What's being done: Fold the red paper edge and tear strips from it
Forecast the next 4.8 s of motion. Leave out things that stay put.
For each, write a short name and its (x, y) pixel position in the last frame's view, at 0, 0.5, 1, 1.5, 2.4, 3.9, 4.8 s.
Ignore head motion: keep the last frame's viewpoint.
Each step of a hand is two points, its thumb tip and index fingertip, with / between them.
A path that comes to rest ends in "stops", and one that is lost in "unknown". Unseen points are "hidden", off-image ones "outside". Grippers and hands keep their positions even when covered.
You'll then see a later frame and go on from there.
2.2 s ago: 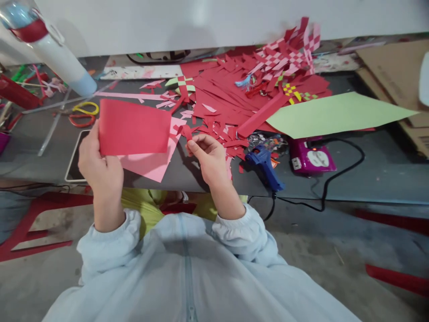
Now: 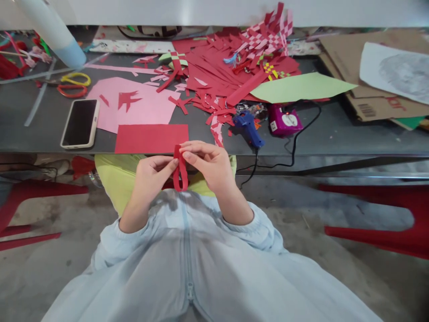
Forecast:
narrow red paper strip: (181, 169) (188, 170) (185, 171) (184, 172) (187, 161) (187, 149) (149, 133)
left hand: (182, 160)/(180, 163) (192, 162)/(191, 166) (189, 164)/(190, 167) (185, 168)/(187, 171) (195, 173)/(194, 176) (174, 157)/(172, 168) (139, 141)/(146, 152)
right hand: (181, 155)/(182, 153) (182, 150)/(191, 140) (180, 151)/(188, 141) (179, 154)/(187, 145) (186, 141)/(196, 135) (205, 145)/(207, 139) (176, 128)/(167, 132)

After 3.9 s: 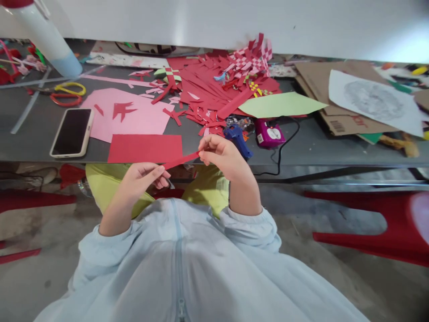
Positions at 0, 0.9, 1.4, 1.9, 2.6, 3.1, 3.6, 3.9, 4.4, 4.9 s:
red rectangular paper sheet: (145, 148) (145, 148) (145, 148) (145, 148) (145, 148) (145, 148) (145, 148) (148, 150) (155, 150) (162, 149)
narrow red paper strip: (182, 161) (152, 150) (135, 124) (156, 106) (161, 106) stops
left hand: (168, 168)/(167, 178) (134, 152)/(141, 163) (119, 157)/(132, 162) (123, 163)/(136, 166) (130, 164)/(136, 160) (103, 164)/(105, 161) (94, 164)/(95, 158) (96, 164)/(96, 158) (99, 163)/(101, 159) (136, 168)/(137, 159)
right hand: (199, 156)/(201, 151) (171, 140)/(162, 143) (149, 121)/(137, 124) (157, 116)/(156, 119) (182, 141)/(181, 135) (197, 140)/(194, 141) (184, 162)/(181, 159) (180, 165)/(180, 162) (188, 163)/(187, 163) (193, 160)/(192, 160)

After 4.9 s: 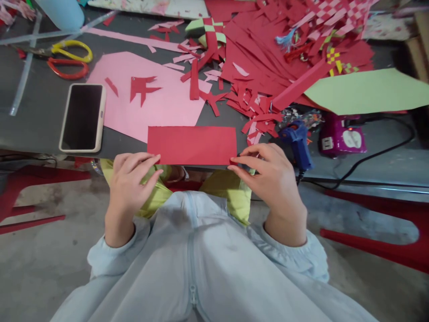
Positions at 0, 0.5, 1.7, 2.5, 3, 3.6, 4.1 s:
red rectangular paper sheet: (192, 146) (192, 146) (192, 143) (196, 141) stops
left hand: (160, 169)/(160, 157) (173, 165)/(175, 155) (170, 167)/(173, 164) (184, 180)/(178, 156) (185, 176)/(178, 151) (178, 175)/(172, 149) (177, 177)/(169, 151)
right hand: (232, 164)/(229, 162) (232, 165)/(230, 161) (187, 162)/(184, 160) (185, 152)/(187, 155) (181, 149)/(189, 155) (183, 150)/(190, 157) (177, 150)/(182, 155)

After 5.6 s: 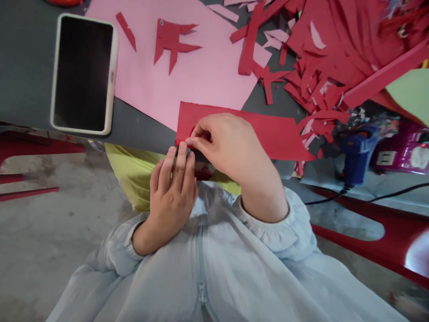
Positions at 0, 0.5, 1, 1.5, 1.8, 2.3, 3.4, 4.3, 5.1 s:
red rectangular paper sheet: (238, 131) (239, 131) (238, 132) (234, 130) (235, 130) (236, 130) (221, 131) stops
left hand: (193, 178)/(193, 155) (192, 177)/(193, 162) (192, 178)/(193, 147) (186, 173)/(195, 142) (186, 170)/(196, 141) (190, 174)/(211, 150) (198, 173)/(194, 148) (209, 174)/(220, 151) (215, 175)/(229, 151)
right hand: (188, 137)/(191, 146) (189, 136)/(191, 144) (190, 138)/(193, 147) (214, 142)/(219, 153) (215, 141)/(218, 151) (216, 141)/(220, 152) (212, 145)/(219, 157) (231, 149)/(234, 157) (245, 149)/(251, 158)

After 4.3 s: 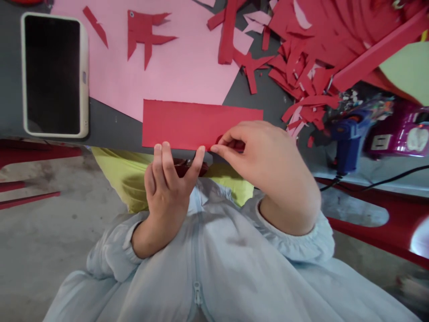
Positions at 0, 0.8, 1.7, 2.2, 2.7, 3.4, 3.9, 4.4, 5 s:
left hand: (196, 171)/(203, 148) (202, 173)/(213, 147) (222, 174)/(233, 147) (223, 170)/(246, 149) (228, 170)/(256, 145) (224, 171)/(255, 147) (218, 169)/(262, 148) (212, 169)/(255, 149) (214, 168)/(255, 148)
right hand: (215, 145)/(219, 153) (230, 144)/(237, 153) (252, 143)/(252, 152) (260, 147)/(257, 144) (256, 164)/(249, 147) (249, 169)/(250, 150) (263, 164)/(256, 151) (262, 150)/(256, 148) (259, 143)/(253, 152)

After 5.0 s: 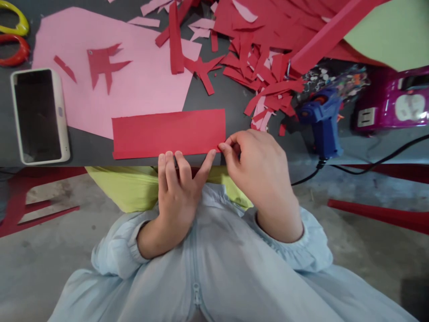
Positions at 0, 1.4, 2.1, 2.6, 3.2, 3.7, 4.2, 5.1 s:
left hand: (191, 172)/(216, 150) (193, 169)/(215, 147) (177, 178)/(191, 155) (164, 180)/(171, 156) (167, 179)/(172, 153) (167, 179)/(172, 153) (184, 178)/(186, 153) (147, 183)/(147, 155)
right hand: (225, 144)/(224, 153) (237, 174)/(218, 152) (236, 180)/(221, 151) (233, 183)/(221, 151) (207, 180)/(185, 156) (225, 182)/(204, 153) (239, 179)/(221, 150) (236, 180)/(224, 154)

